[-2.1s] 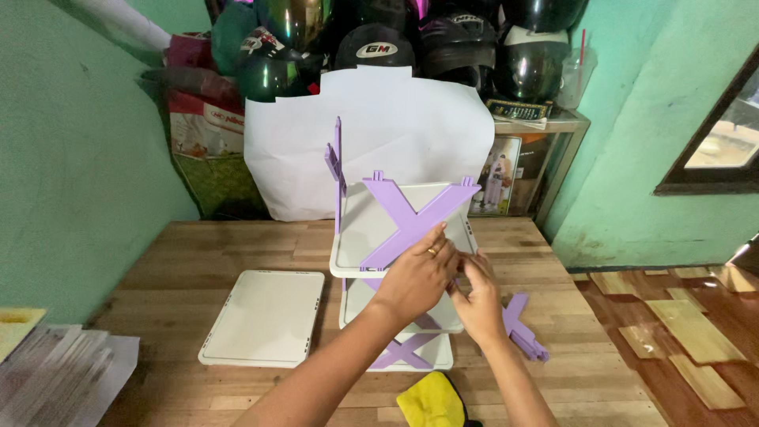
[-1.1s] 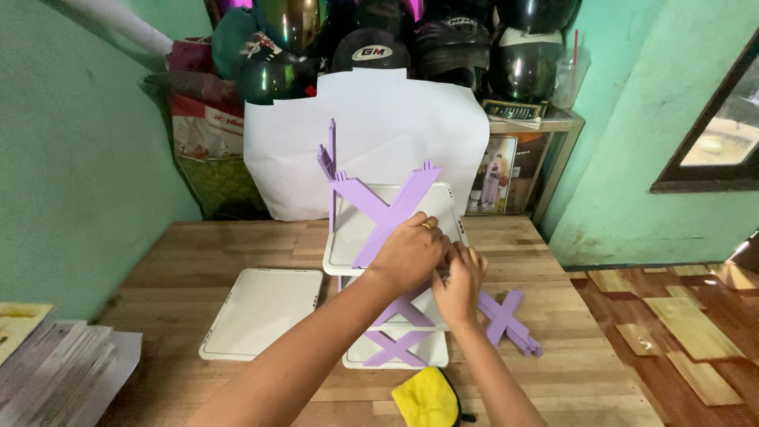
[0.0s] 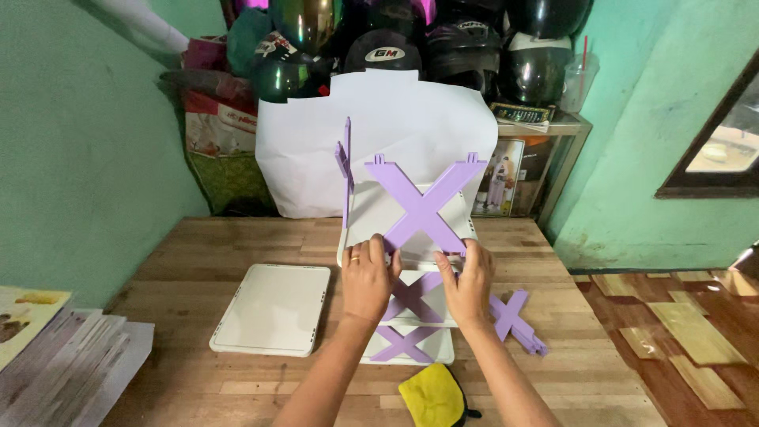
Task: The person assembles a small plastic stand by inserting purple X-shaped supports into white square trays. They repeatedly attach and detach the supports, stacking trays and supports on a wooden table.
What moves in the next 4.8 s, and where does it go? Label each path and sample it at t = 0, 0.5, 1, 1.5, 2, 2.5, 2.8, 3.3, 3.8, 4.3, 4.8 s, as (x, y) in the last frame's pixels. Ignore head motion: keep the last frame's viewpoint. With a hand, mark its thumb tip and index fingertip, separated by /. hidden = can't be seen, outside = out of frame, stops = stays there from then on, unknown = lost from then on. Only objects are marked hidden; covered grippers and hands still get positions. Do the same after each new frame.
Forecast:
purple X-shaped support: (422, 211) (575, 251) (532, 289) (513, 309) (512, 309) (505, 311) stops
purple X-shaped support: (345, 170) (345, 170) (345, 170) (345, 170) (345, 170) (345, 170) (345, 170) (345, 170) (342, 178) (356, 194) (365, 193)
left hand: (397, 250)/(379, 238) (515, 273)/(507, 252) (514, 332)/(500, 316) (510, 337)/(488, 330) (500, 337)/(486, 324) (508, 321)/(504, 305) (485, 301)/(492, 286) (365, 248)/(359, 232) (362, 265)/(355, 250) (423, 300)/(423, 267) (357, 240)/(338, 213)
right hand: (436, 255)/(457, 242) (559, 267)/(579, 261) (551, 327)/(563, 322) (536, 340)/(544, 335) (535, 337)/(554, 325) (532, 309)/(548, 294) (516, 284)/(527, 267) (412, 274)/(415, 250) (427, 259)/(420, 249) (474, 248)/(458, 228) (424, 253)/(426, 234)

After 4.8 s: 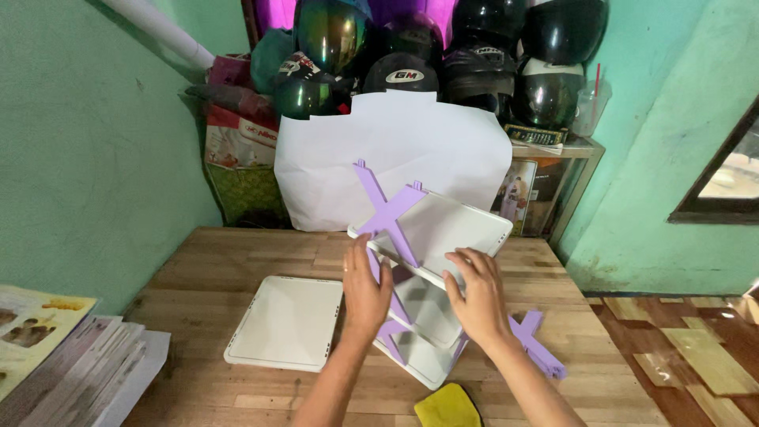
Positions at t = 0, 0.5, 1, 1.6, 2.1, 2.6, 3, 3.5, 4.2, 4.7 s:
purple X-shaped support: (387, 215) (395, 222) (427, 227) (424, 234) (426, 240) (426, 244) (426, 245) (424, 235) stops
left hand: (384, 260)/(367, 234) (379, 257)/(367, 226) (411, 268)/(393, 243) (410, 259)/(393, 248) (412, 258)/(394, 248) (412, 258)/(392, 250) (411, 257)/(391, 250) (418, 253)/(397, 242) (417, 237)/(405, 247) (413, 240)/(392, 225)
right hand: (449, 275)/(450, 257) (456, 286)/(442, 270) (467, 272)/(469, 257) (434, 262)/(452, 252) (435, 261)/(453, 253) (432, 261)/(451, 254) (431, 259)/(450, 252) (446, 258)/(455, 249) (445, 259)/(454, 254) (441, 271)/(458, 247)

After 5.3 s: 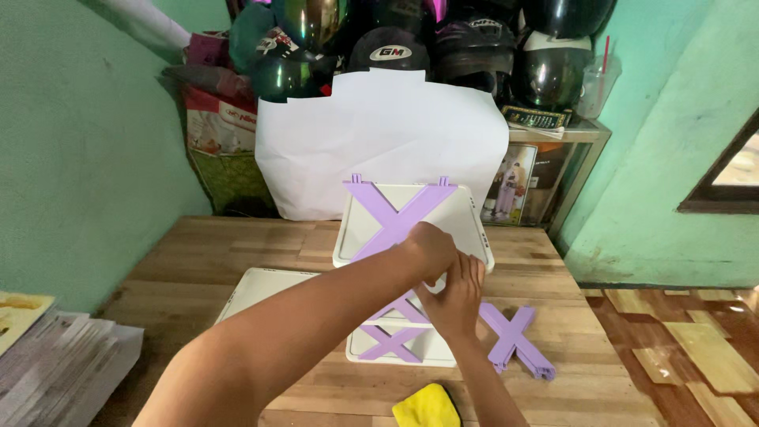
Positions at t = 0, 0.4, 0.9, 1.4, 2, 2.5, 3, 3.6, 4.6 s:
left hand: (426, 284)/(433, 271) (426, 277)/(424, 269) (438, 277)/(423, 269) (436, 277)/(420, 271) (435, 274)/(420, 272) (438, 281)/(449, 267) (366, 278)/(350, 250) (366, 285)/(345, 251) (363, 282)/(340, 258)
right hand: (414, 280)/(442, 252) (417, 274)/(441, 262) (419, 270)/(440, 266) (416, 270)/(436, 269) (415, 270)/(435, 273) (426, 275)/(440, 253) (371, 281)/(364, 257) (366, 283)/(370, 266) (359, 283)/(372, 266)

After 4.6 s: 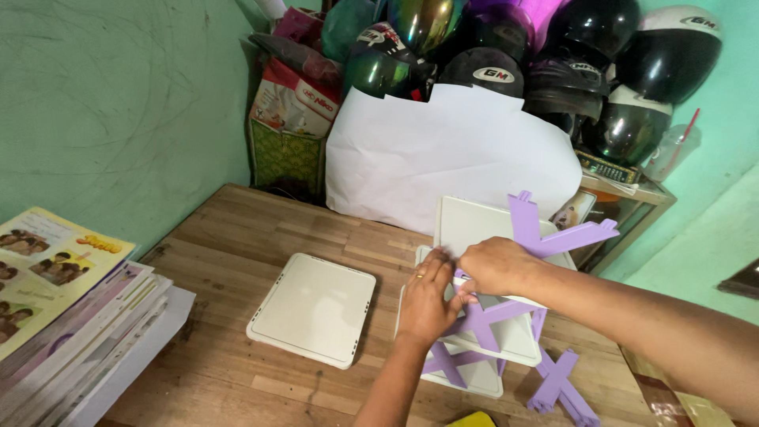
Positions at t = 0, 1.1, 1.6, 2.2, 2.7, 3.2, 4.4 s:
purple X-shaped support: (531, 250) (530, 250) (517, 250) (521, 236) (567, 247) (687, 315) (578, 378)
left hand: (472, 297)/(451, 266) (579, 317)/(590, 294) (526, 311)/(533, 301) (542, 309)/(539, 298) (593, 313)/(607, 305) (654, 341)/(690, 311) (572, 409)/(561, 389)
right hand: (468, 297)/(482, 282) (530, 318)/(566, 282) (536, 313)/(571, 293) (531, 307)/(552, 308) (603, 327)/(608, 302) (693, 391)/(707, 374) (607, 421)/(618, 414)

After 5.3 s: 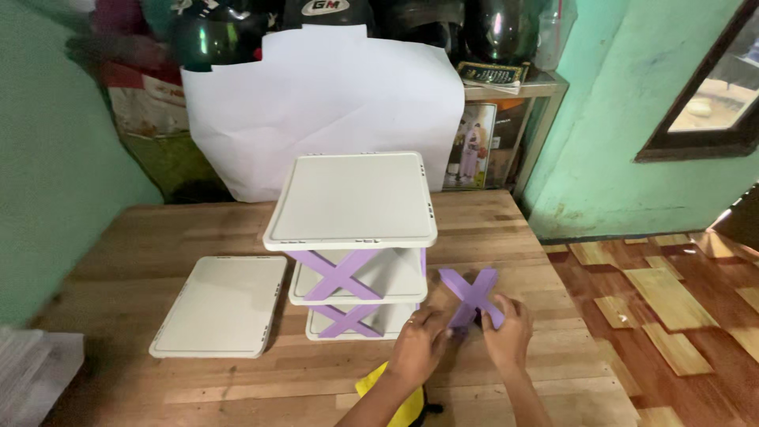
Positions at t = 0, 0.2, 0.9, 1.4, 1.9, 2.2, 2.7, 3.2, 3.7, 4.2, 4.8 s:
white and purple tiered tray stand: (355, 235) (355, 235) (349, 239) (358, 241) (343, 254) (336, 251) (336, 242) stops
left hand: (444, 333)/(446, 319) (396, 327)/(399, 309) (313, 300)/(302, 280) (311, 301)/(311, 291) (304, 307)/(303, 301) (220, 270)/(282, 250) (233, 229)/(296, 234) (229, 216)/(288, 215) (226, 213)/(282, 225) (223, 215)/(281, 230) (221, 219)/(280, 224)
right hand: (485, 312)/(497, 296) (460, 322)/(468, 304) (347, 312)/(362, 280) (350, 293)/(356, 283) (393, 245)/(332, 254) (385, 236)/(330, 239) (386, 209)/(330, 228) (383, 195)/(333, 215) (370, 193)/(328, 221) (371, 194)/(329, 223) (385, 204)/(327, 223)

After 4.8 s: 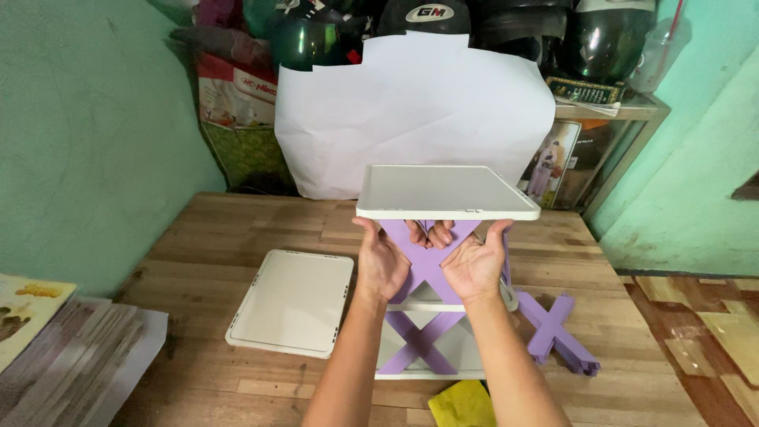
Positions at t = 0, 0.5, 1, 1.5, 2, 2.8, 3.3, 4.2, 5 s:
white and purple tiered tray stand: (441, 247) (440, 247) (444, 245) (445, 250) (438, 259) (438, 253) (432, 253) (435, 258) (439, 264)
yellow cloth with black trim: (463, 406) (463, 406) (463, 406) (463, 406) (463, 406) (463, 406) (463, 406) (471, 421) (532, 422)
left hand: (352, 213)/(409, 225) (353, 217)/(412, 238) (359, 220)/(415, 248) (351, 244)/(406, 249) (349, 239)/(394, 246) (517, 353)/(499, 317) (505, 338)/(492, 313) (470, 347)/(473, 320) (433, 335)/(434, 302)
right hand: (517, 216)/(452, 229) (517, 218)/(454, 235) (523, 218)/(459, 240) (539, 253)/(510, 249) (513, 285)/(516, 264) (504, 282)/(500, 278) (503, 291)/(500, 285) (484, 407)/(476, 388) (481, 306)/(495, 284)

